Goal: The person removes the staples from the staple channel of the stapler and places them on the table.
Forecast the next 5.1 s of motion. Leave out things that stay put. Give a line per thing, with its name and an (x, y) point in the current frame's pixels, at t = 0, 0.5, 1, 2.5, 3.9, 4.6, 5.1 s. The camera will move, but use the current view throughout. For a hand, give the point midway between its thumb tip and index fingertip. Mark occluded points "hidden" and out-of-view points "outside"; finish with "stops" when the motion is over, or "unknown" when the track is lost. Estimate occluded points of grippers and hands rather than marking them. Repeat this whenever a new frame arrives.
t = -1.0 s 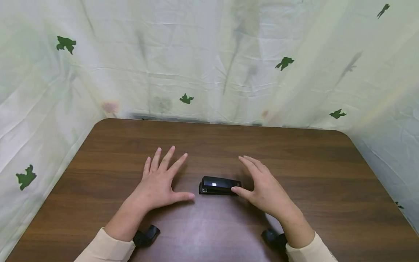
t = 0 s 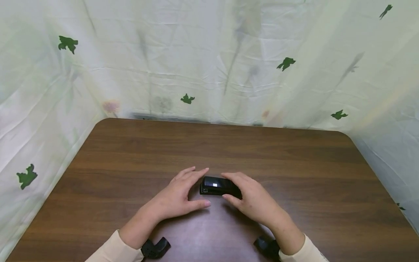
right hand: (216, 186) (213, 189) (213, 187) (221, 186) (228, 186) (233, 186) (235, 186)

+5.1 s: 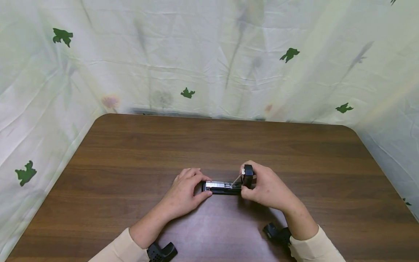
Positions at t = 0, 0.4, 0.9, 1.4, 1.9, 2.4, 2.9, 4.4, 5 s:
black stapler: (228, 187) (229, 187) (230, 188) (230, 188) (231, 188) (231, 188) (232, 188) (240, 187) (242, 187)
right hand: (236, 183) (238, 183) (238, 183) (239, 183) (239, 183) (239, 183) (240, 183) (249, 182) (255, 184)

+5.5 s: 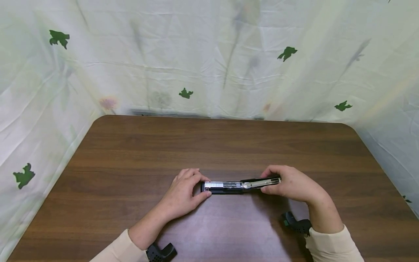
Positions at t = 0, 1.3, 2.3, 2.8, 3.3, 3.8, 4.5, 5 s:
black stapler: (241, 186) (228, 188) (257, 181) (255, 181) (253, 181) (251, 181) (249, 180) hidden
right hand: (255, 186) (225, 186) (219, 190) (216, 191) (216, 191) (215, 192) (213, 189) (213, 187)

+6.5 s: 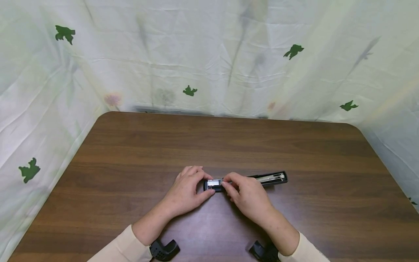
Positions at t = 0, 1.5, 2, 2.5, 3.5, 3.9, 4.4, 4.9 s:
short silver staple strip: (223, 180) (214, 203) (217, 214) (220, 217) stops
right hand: (217, 185) (210, 205) (213, 213) (213, 218) (212, 218) (211, 207) (211, 196) (216, 186)

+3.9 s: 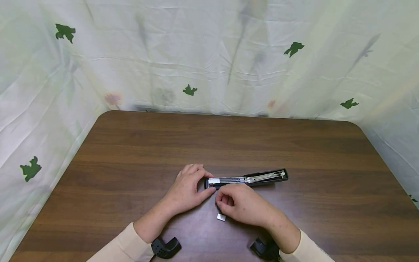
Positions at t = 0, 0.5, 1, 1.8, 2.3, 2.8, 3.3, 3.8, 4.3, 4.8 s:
long silver staple strip: (214, 180) (214, 180) (214, 180) (214, 180) (214, 180) (214, 181) (215, 179) (216, 184) (211, 208) (211, 217)
right hand: (212, 205) (212, 194) (217, 184) (213, 187) (212, 184) (213, 183) (215, 181) (215, 184) (210, 204) (210, 213)

